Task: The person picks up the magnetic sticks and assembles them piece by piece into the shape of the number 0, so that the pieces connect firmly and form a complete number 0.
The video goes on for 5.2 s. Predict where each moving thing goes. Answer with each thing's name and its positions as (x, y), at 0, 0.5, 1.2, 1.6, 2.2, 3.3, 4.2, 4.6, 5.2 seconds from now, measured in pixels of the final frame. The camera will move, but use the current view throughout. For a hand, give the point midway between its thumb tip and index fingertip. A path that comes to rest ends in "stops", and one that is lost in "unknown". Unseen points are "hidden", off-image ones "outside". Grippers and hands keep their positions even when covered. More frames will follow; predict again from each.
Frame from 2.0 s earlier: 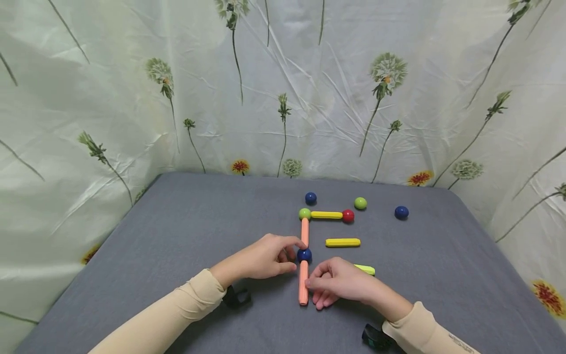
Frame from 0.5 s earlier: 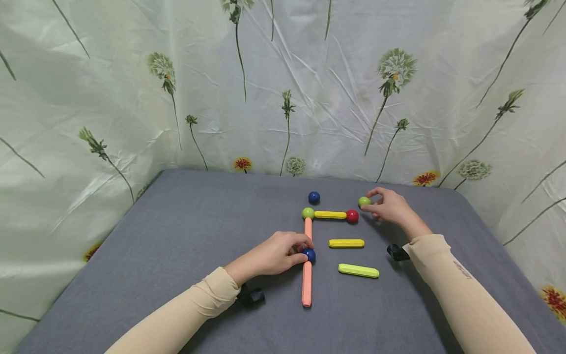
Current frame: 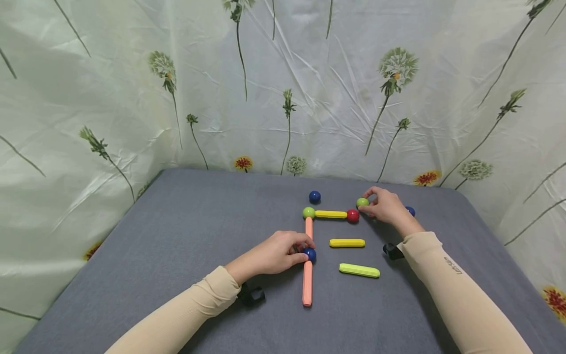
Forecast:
green magnetic ball: (363, 204) (364, 209) (353, 254) (337, 291) (318, 315) (308, 314) stops
left hand: (309, 256) (309, 256) (309, 255) (309, 254) (309, 254) (309, 254) (309, 256) (309, 281) (313, 313)
right hand: (361, 204) (362, 211) (350, 257) (334, 296) (315, 320) (307, 320) (318, 313) (335, 280) (335, 258)

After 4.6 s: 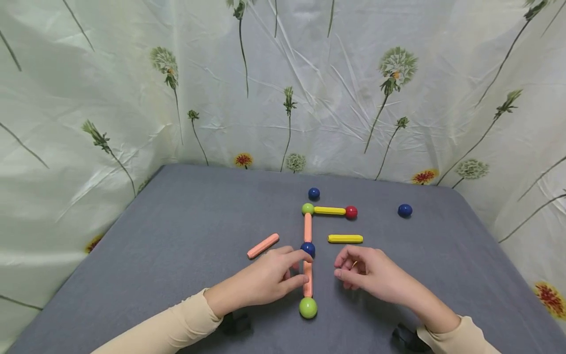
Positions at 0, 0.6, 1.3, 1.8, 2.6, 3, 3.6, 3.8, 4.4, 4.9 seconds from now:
salmon pink magnetic stick: (264, 246) (264, 246) (264, 246) (264, 246) (264, 246) (264, 246) (266, 248) (266, 247) (268, 241) (295, 232)
left hand: (308, 275) (312, 306) (310, 315) stops
right hand: (333, 274) (334, 253) (307, 224) (281, 220) (264, 234) (263, 237) (272, 242) (273, 242) (278, 239) (305, 234)

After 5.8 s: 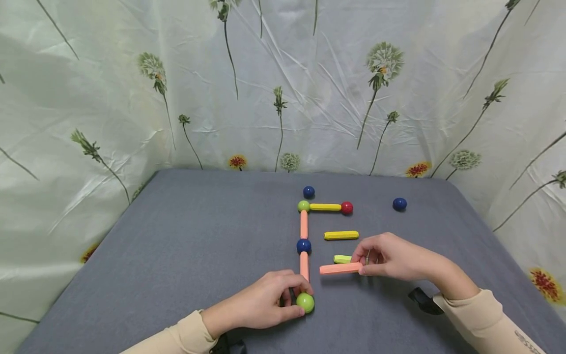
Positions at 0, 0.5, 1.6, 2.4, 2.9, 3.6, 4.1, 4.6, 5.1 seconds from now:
salmon pink magnetic stick: (341, 268) (341, 296) (336, 302) stops
right hand: (355, 272) (355, 300) (352, 306) (327, 220) (308, 191) (304, 191) (303, 190) (302, 192) (312, 188)

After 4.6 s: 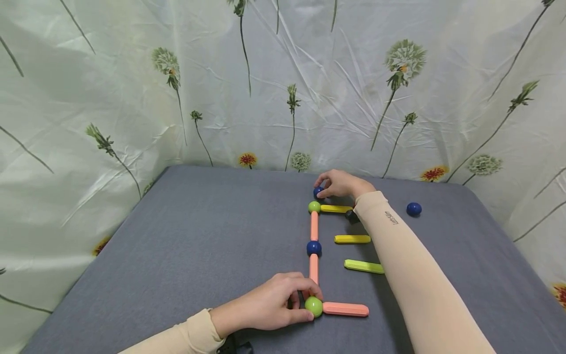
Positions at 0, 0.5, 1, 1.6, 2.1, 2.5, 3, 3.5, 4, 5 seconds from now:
dark blue magnetic ball: (319, 193) (328, 189) (345, 199) (374, 243) (387, 290) (387, 308) (384, 310) stops
right hand: (314, 192) (324, 189) (341, 200) (369, 247) (384, 293) (384, 311) (382, 314) (379, 313) (376, 314) (381, 292)

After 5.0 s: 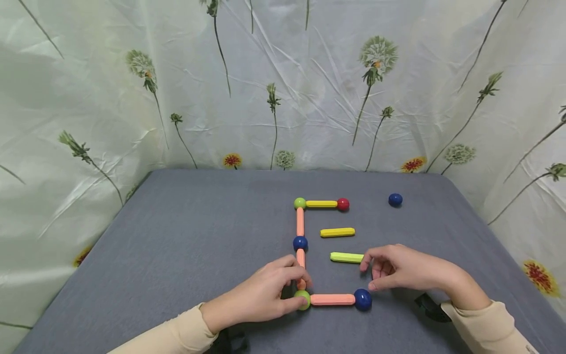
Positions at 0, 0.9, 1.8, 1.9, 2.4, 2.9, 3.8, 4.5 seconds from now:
lime green magnetic stick: (349, 258) (349, 258) (349, 258) (349, 258) (350, 259) (351, 259) (357, 268) (357, 268)
left hand: (307, 300) (324, 307) (333, 306) stops
right hand: (363, 282) (356, 253) (344, 253) (344, 255) (345, 262) (348, 261) (355, 267) (355, 270)

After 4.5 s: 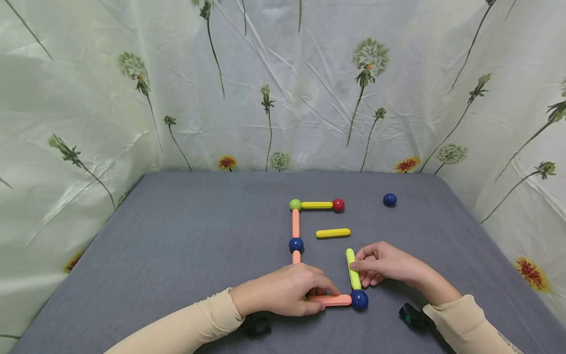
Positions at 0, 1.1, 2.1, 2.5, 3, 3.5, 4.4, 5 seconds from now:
yellow magnetic stick: (333, 233) (334, 234) (357, 229) (375, 229) (381, 233) stops
left hand: (329, 306) (357, 299) (368, 305) (367, 304) (365, 305) (365, 305) (363, 302) (362, 301)
right hand: (351, 271) (343, 233) (365, 232) (382, 234) (389, 238) (393, 206) (390, 198) (380, 205)

